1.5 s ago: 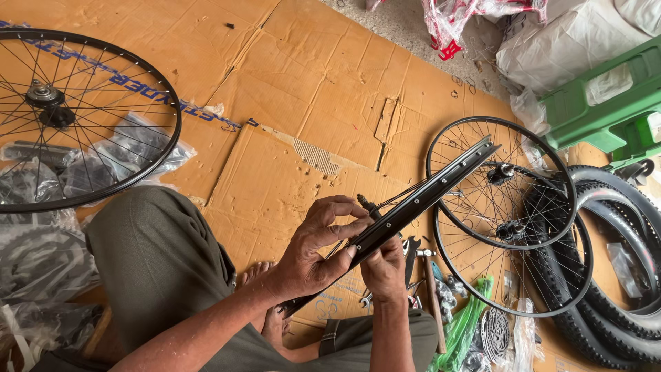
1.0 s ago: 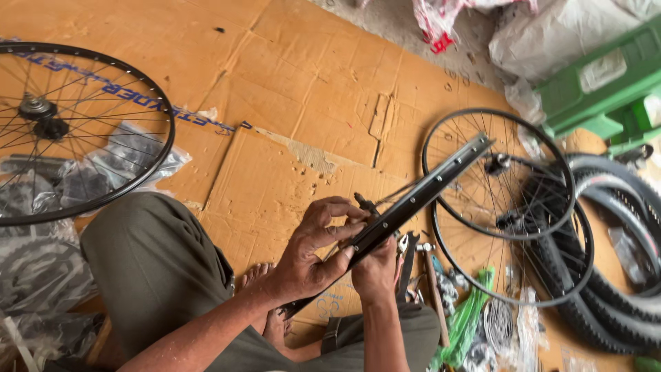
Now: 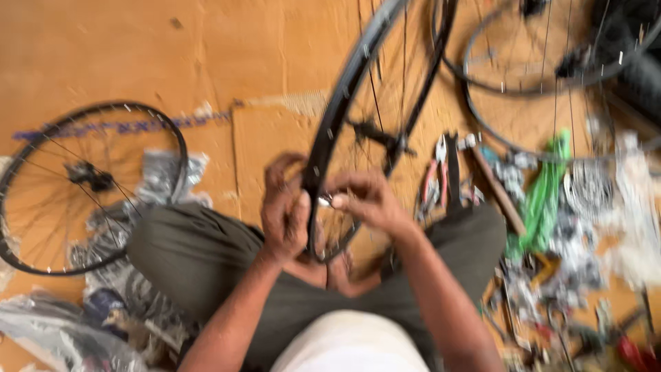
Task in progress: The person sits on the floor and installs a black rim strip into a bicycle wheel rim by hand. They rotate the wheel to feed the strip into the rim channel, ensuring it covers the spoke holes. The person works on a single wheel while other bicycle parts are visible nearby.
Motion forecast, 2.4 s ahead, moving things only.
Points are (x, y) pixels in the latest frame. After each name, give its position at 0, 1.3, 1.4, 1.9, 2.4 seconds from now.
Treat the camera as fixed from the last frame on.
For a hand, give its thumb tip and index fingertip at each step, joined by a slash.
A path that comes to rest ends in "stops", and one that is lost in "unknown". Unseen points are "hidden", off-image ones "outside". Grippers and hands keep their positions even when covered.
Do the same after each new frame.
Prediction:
round silver spoke wrench: (325, 200) (327, 197) (328, 198) (367, 222) hidden
left hand: (306, 194)/(312, 172) (314, 186)/(318, 182) (313, 186)/(319, 185) (330, 163)/(342, 153) (357, 149)/(363, 134)
right hand: (332, 202)/(326, 191) (340, 226)/(336, 199) (335, 203)/(334, 186) (379, 197)/(381, 197) (351, 244)/(348, 223)

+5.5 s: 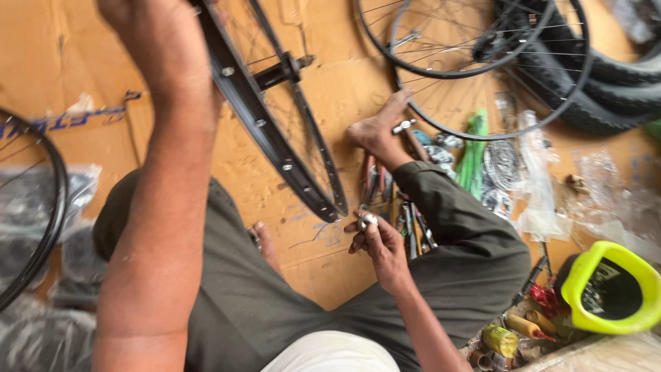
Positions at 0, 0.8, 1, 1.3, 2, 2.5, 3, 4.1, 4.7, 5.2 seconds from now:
black spoked bicycle wheel: (271, 79) (252, 92) (251, 80) (253, 89) (256, 90) (283, 104) (275, 105) (299, 111) (261, 119) (275, 114)
round silver spoke wrench: (368, 221) (383, 201) (385, 196) (375, 197) (382, 216) (389, 237) hidden (374, 258) (351, 211) (258, 187)
left hand: outside outside outside outside outside (228, 46)/(216, 8) (245, 54)/(231, 18) (275, 44)/(278, 27) (165, 157)/(182, 115) (177, 219)/(187, 179)
right hand: (365, 226)/(357, 213) (374, 199)/(384, 191) (370, 196)/(386, 188) (372, 197)/(375, 193) (370, 202)/(375, 197) (351, 218)/(365, 199) (353, 218)/(363, 205) (348, 255)/(355, 243) (352, 210)/(343, 214) (252, 209)/(261, 175)

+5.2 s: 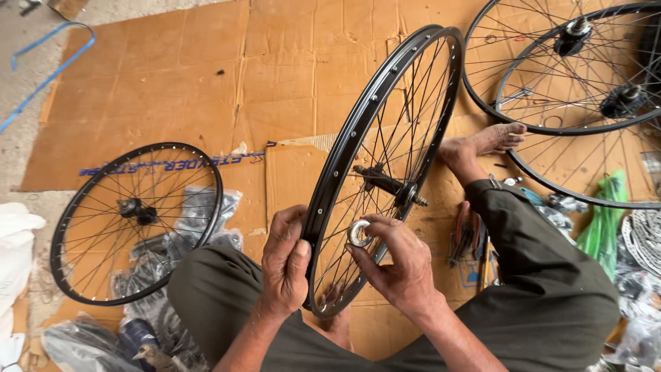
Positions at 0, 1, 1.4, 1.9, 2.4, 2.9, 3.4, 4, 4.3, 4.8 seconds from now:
black spoked bicycle wheel: (385, 182) (402, 182) (376, 194) (366, 203) (368, 207) (373, 209) (365, 208) (362, 206) (356, 208) (349, 213)
round silver spoke wrench: (359, 232) (328, 242) (348, 245) hidden hidden hidden hidden hidden hidden hidden
left hand: (305, 242)/(315, 216) (309, 239)/(320, 210) (308, 252)/(321, 223) (327, 259)/(327, 230) (333, 259)/(331, 229) (338, 259)/(338, 228) (334, 258)/(332, 228) (339, 259)/(336, 230) (340, 260)/(337, 231) (320, 253)/(320, 228)
right hand: (351, 249)/(365, 224) (327, 252)/(322, 225) (337, 267)/(336, 246) (366, 243)/(377, 232) (374, 259)/(378, 249) (379, 247)/(385, 229) (389, 255)/(392, 220) (379, 254)/(389, 219) (387, 268)/(387, 244) (343, 256)/(351, 231)

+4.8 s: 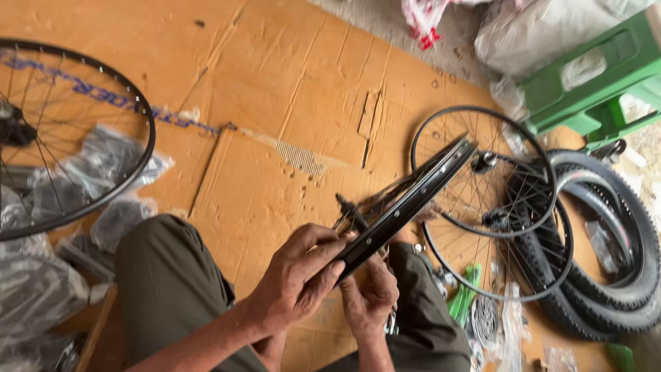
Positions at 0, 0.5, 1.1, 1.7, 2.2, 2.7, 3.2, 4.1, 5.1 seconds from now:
black spoked bicycle wheel: (374, 234) (374, 224) (375, 229) (372, 229) (378, 225) (379, 222) (368, 227) (378, 217) (382, 217)
left hand: (345, 264)/(351, 240) (343, 264)/(344, 249) (342, 267)/(344, 254) (340, 265)/(342, 250) (332, 263)/(339, 239) (326, 257)/(341, 229) (331, 258)/(344, 232) (348, 248)/(349, 221) (352, 244)/(349, 232)
right hand: (342, 271)/(354, 248) (369, 246)/(372, 237) (376, 244)/(357, 239) (366, 244)/(357, 237) (345, 261)/(337, 243) (330, 263)/(333, 232) (359, 262)/(353, 223) (334, 238)/(345, 209) (351, 247)/(378, 234)

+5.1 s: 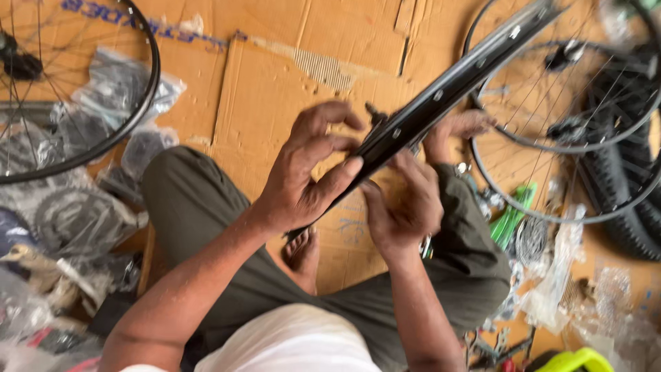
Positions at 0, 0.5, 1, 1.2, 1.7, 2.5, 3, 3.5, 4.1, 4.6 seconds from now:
black spoked bicycle wheel: (401, 132) (401, 139) (392, 146) (392, 154) (385, 150) (395, 148) (388, 149) (393, 149) (393, 146) (389, 153)
left hand: (362, 167)/(360, 153) (355, 181)/(362, 157) (353, 185)/(372, 150) (353, 185)/(361, 155) (351, 179)/(367, 146) (356, 183)/(373, 145) (359, 181)/(376, 148) (370, 180)/(370, 149) (356, 182)/(368, 156) (359, 188)/(366, 154)
right hand: (364, 171)/(396, 154) (355, 179)/(359, 158) (366, 169)/(388, 153) (365, 186)/(380, 175) (383, 196)/(365, 158) (359, 165)/(373, 141) (362, 155)/(376, 141) (385, 182)/(389, 156) (360, 172)/(362, 149) (362, 170)/(373, 157)

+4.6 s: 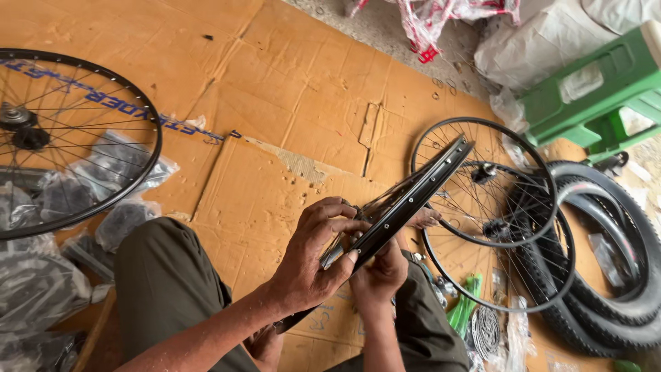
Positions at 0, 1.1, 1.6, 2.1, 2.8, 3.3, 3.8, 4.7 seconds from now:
black spoked bicycle wheel: (376, 229) (416, 229) (415, 231) (411, 234) (411, 231) (382, 231) (363, 238) (366, 235)
left hand: (354, 254)/(360, 227) (328, 246)/(342, 217) (328, 242)/(341, 213) (323, 250)/(333, 221) (337, 252)/(349, 224) (357, 261)/(372, 230) (344, 266)/(357, 237) (357, 268)/(369, 235)
right hand: (353, 243)/(362, 233) (344, 267)/(344, 243) (331, 253)/(337, 229) (346, 272)/(359, 269) (336, 278)/(354, 252) (343, 256)/(349, 241) (360, 300)/(362, 255) (355, 259)/(366, 247)

